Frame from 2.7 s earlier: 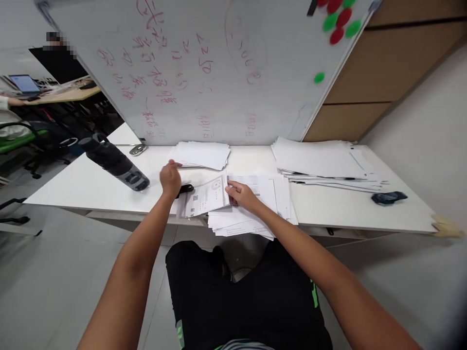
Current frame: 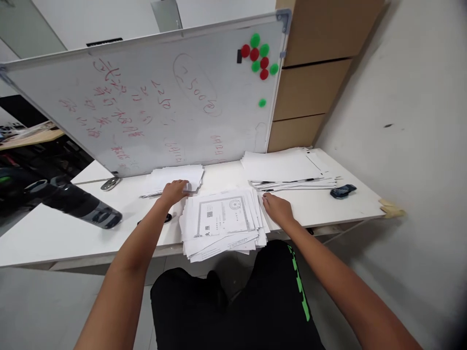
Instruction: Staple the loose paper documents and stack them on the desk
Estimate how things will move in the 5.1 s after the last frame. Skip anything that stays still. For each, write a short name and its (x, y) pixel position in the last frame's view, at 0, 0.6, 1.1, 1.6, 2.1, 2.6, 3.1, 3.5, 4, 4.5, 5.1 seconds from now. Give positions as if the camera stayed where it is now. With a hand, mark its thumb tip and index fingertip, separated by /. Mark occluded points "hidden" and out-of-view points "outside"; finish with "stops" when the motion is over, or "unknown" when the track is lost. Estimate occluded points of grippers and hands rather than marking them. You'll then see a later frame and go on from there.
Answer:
printed document with dense text: (175, 179) (175, 179) (175, 178) (176, 178) (184, 167) (220, 194) (213, 199) (219, 213) (223, 214) (189, 214) (188, 218)
left hand: (189, 192)/(190, 184) (192, 187)/(188, 182) (193, 187)/(190, 185) (189, 182)/(186, 188) (180, 171)/(179, 174) (179, 214)/(187, 196) (195, 223)/(195, 211) (202, 231)/(200, 226) (164, 223)/(154, 210) (158, 223)/(154, 215) (159, 222)/(157, 213)
right hand: (265, 199)/(265, 198) (266, 199)/(266, 199) (265, 199)/(265, 198) (265, 199)/(265, 198) (266, 199)/(265, 198) (250, 224)/(240, 201) (235, 213)/(233, 205) (237, 222)/(235, 216) (235, 225)/(236, 216) (197, 221)/(200, 214) (201, 212)/(201, 203)

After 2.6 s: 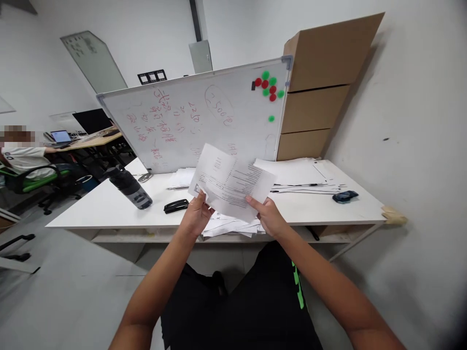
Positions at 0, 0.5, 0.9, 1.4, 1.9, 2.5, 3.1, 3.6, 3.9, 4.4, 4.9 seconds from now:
printed document with dense text: (232, 184) (226, 190) (230, 204) (233, 205) (205, 204) (203, 208) (205, 208) (205, 206) (205, 209) (211, 204) (225, 205)
left hand: (203, 188)/(208, 181) (212, 202)/(212, 196) (215, 213)/(214, 211) (186, 207)/(179, 196) (181, 207)/(178, 201) (182, 206)/(181, 200) (194, 193)/(191, 194) (185, 184)/(187, 189) (171, 197)/(176, 202) stops
right hand: (251, 199)/(246, 188) (243, 198)/(241, 194) (244, 207)/(243, 204) (242, 210)/(244, 205) (212, 206)/(215, 202) (216, 200)/(216, 195) (217, 201)/(216, 198) (216, 200)/(217, 201) (217, 201)/(217, 203) (222, 195)/(223, 197) (236, 200)/(238, 200)

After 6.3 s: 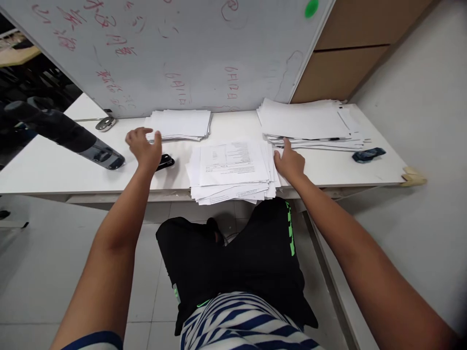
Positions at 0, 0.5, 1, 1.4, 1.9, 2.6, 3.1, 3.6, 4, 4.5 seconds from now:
printed form with a paragraph: (180, 122) (180, 122) (180, 122) (180, 122) (178, 122) (200, 114) (228, 132) (226, 152) (220, 157) (238, 163)
left hand: (158, 135)/(153, 130) (208, 135)/(202, 127) (205, 132)/(202, 131) (207, 133)/(202, 132) (206, 133)/(202, 131) (203, 112)/(201, 115) (182, 142)/(181, 143) (213, 158)/(211, 152) (204, 169)/(202, 162) (165, 165)/(157, 158)
right hand: (276, 151)/(287, 139) (278, 149)/(285, 138) (278, 150)/(286, 138) (278, 149)/(285, 138) (278, 149)/(285, 138) (279, 149)/(285, 139) (260, 150)/(253, 143) (256, 159)/(253, 159) (252, 164)/(255, 173) (267, 171)/(263, 172)

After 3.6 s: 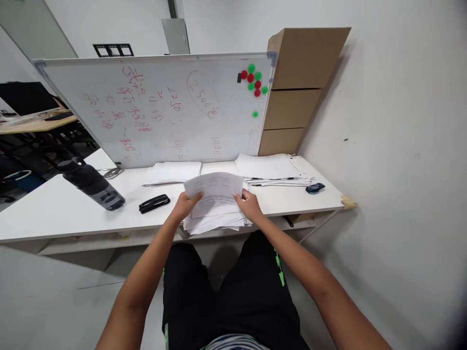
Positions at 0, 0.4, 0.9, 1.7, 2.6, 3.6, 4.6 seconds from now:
printed form with a paragraph: (215, 192) (210, 195) (223, 199) (185, 200) (183, 204) (183, 204) (210, 197)
left hand: (204, 195)/(202, 191) (197, 203)/(196, 199) (164, 204)/(157, 199) (161, 205)/(157, 201) (160, 199)/(162, 204) (152, 196)/(155, 197) (153, 202)/(155, 208)
right hand: (234, 194)/(233, 195) (232, 198)/(235, 205) (243, 202)/(242, 204) (201, 195)/(203, 196) (194, 190)/(194, 192) (195, 194)/(195, 193) (226, 194)/(226, 196)

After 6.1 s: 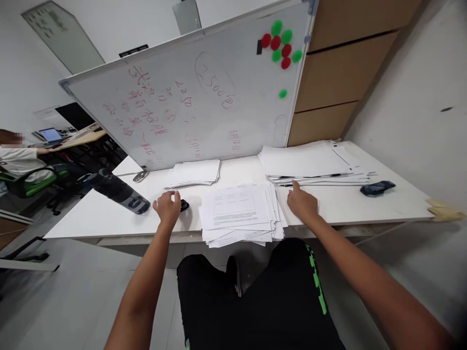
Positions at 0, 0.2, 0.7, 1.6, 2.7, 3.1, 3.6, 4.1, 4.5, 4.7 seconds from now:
printed document with tables: (194, 172) (194, 172) (194, 172) (195, 171) (247, 155) (225, 197) (234, 194) (241, 195) (223, 196) (208, 202)
left hand: (178, 192)/(178, 194) (198, 180)/(196, 179) (218, 177)/(212, 173) (210, 175)/(211, 178) (201, 170)/(202, 174) (198, 219)/(201, 213) (213, 207)/(215, 202) (192, 203)/(190, 197) (181, 210)/(177, 206) (181, 210)/(176, 205)
right hand: (291, 192)/(295, 182) (292, 192)/(295, 182) (293, 191)/(296, 181) (293, 191)/(295, 181) (284, 192)/(267, 190) (262, 200)/(260, 197) (257, 204)/(256, 197) (261, 201)/(260, 200) (237, 195)/(236, 194) (220, 197)/(220, 196)

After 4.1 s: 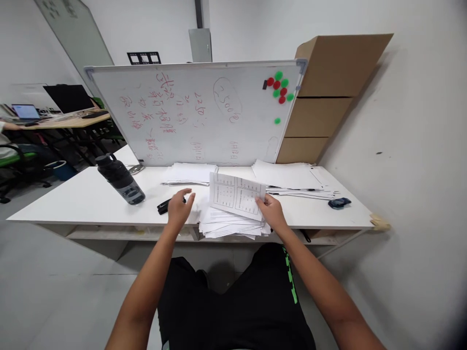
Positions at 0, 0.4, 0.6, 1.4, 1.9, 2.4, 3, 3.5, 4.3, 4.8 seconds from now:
printed document with tables: (237, 195) (217, 194) (200, 198) (196, 201) (199, 199) (200, 197) (201, 197) (197, 201) (200, 199) hidden
left hand: (194, 195)/(192, 191) (178, 203)/(174, 200) (178, 203)/(174, 199) (175, 191)/(176, 198) (187, 188)/(180, 190) (188, 189)/(180, 189) (188, 188)/(181, 187) (187, 189)/(181, 189) (176, 198)/(176, 203) (176, 198)/(176, 203)
right hand: (256, 198)/(254, 199) (235, 193)/(234, 192) (220, 194)/(219, 193) (209, 191)/(207, 192) (209, 191)/(207, 189) (211, 191)/(208, 190) (211, 191)/(208, 188) (209, 194)/(207, 191) (215, 187)/(217, 189) unknown

